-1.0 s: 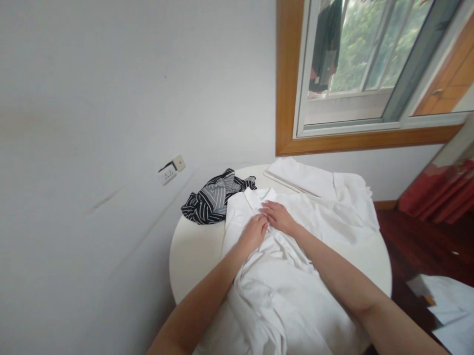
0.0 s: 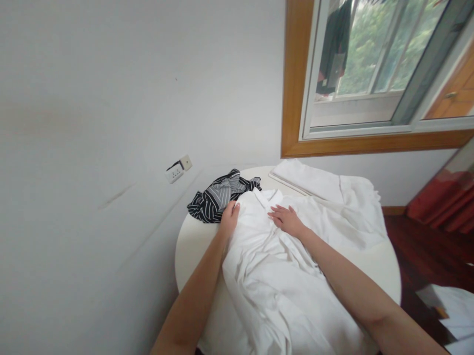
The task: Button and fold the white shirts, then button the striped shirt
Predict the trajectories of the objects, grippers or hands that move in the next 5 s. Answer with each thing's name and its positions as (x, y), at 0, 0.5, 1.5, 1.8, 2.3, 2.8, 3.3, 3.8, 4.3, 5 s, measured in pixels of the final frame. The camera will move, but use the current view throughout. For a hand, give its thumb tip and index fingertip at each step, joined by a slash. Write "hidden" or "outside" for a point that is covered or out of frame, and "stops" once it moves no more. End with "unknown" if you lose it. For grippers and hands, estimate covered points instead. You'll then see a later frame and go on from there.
white button-up shirt: (278, 274) (276, 274) (271, 270) (270, 272) (270, 277) (269, 282) (271, 277) (277, 269) (278, 271) (278, 274)
left hand: (238, 205)/(241, 206) (254, 220)/(255, 223) (221, 202)/(217, 207) (207, 221)/(201, 225) (211, 244)/(216, 230) (193, 227)/(196, 233) (202, 213)/(201, 205) (259, 220)/(259, 213) (263, 223)/(259, 213) (259, 220)/(251, 210)

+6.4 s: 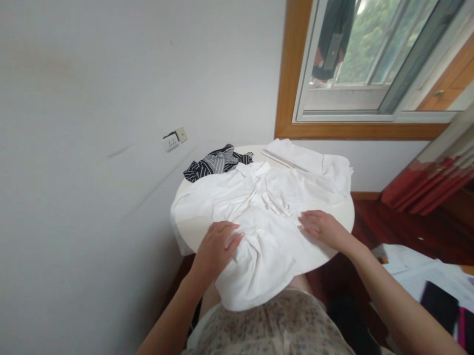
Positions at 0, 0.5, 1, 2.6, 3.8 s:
white button-up shirt: (261, 222) (265, 227) (265, 263) (257, 235) (265, 226)
left hand: (239, 235)/(240, 228) (239, 258)/(239, 254) (199, 256)/(201, 249) (229, 228)/(231, 216) (263, 191)/(266, 184)
right hand: (304, 226)/(298, 220) (322, 231)/(318, 226) (355, 242)/(340, 234) (274, 228)/(265, 224) (292, 182)/(291, 182)

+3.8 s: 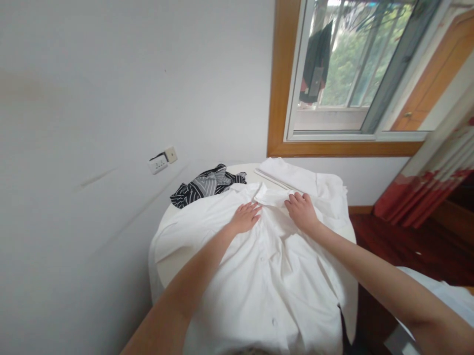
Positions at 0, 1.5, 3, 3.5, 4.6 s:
white button-up shirt: (263, 258) (255, 240) (258, 236) (256, 232) (248, 242)
left hand: (260, 216)/(262, 208) (222, 182)/(221, 182) (258, 182)/(258, 185) (245, 183)/(246, 179) (249, 199)/(245, 189)
right hand: (290, 207)/(289, 206) (278, 175)/(278, 174) (276, 200)/(273, 200) (290, 222)/(284, 224) (287, 239)/(292, 245)

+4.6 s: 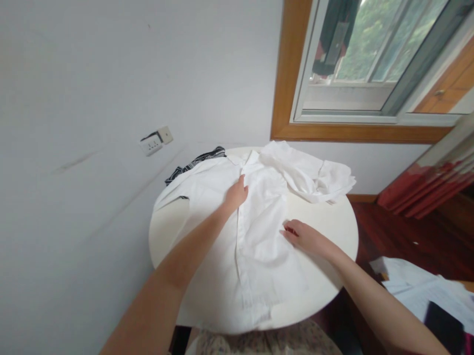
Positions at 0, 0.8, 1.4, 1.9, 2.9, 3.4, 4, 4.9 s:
white button-up shirt: (243, 232) (257, 235) (257, 231) (257, 232) (254, 234) (249, 241) (256, 251) (255, 258)
left hand: (246, 187)/(243, 176) (250, 196)/(252, 185) (250, 195)/(254, 191) (251, 196)/(254, 190) (264, 228)/(266, 217) (247, 236)/(248, 218) (249, 289)/(254, 259) outside/(260, 301)
right hand: (284, 232)/(289, 238) (323, 245)/(324, 245) (291, 194)/(297, 196) (292, 195)/(292, 193) (283, 240)/(276, 227) (284, 285)/(273, 257) (313, 294)/(301, 264) (253, 231)/(254, 215)

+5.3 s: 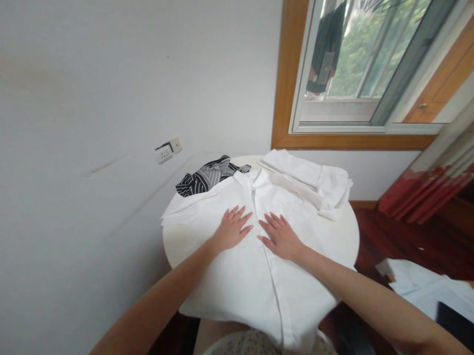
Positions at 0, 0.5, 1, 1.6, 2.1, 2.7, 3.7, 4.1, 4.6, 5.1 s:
white button-up shirt: (263, 248) (260, 254) (260, 254) (259, 257) (260, 253) (260, 251) (259, 235) (261, 235) (261, 248) (260, 251)
left hand: (251, 226)/(253, 212) (250, 246)/(253, 227) (252, 250)/(251, 229) (246, 262)/(248, 239) (248, 228)/(249, 212) (238, 203)/(235, 194) stops
right hand: (261, 237)/(260, 222) (263, 262)/(260, 239) (290, 312)/(267, 274) (290, 338)/(266, 289) (319, 177)/(315, 175) (323, 178)/(323, 179) (343, 170)/(346, 171) (359, 160)/(356, 162) (387, 165)/(394, 154) (263, 198)/(258, 195)

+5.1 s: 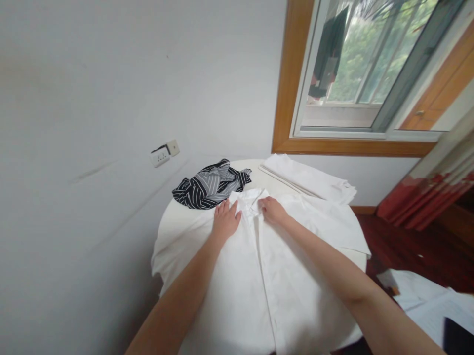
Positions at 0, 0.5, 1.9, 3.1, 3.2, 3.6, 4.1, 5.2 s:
left hand: (239, 212)/(236, 201) (245, 205)/(247, 202) (243, 207)/(247, 202) (249, 207)/(251, 204) stops
right hand: (265, 208)/(259, 204) (261, 206)/(254, 198) (251, 208)/(253, 204) (258, 206)/(255, 204) (255, 206)/(254, 205) (256, 204)/(254, 204) stops

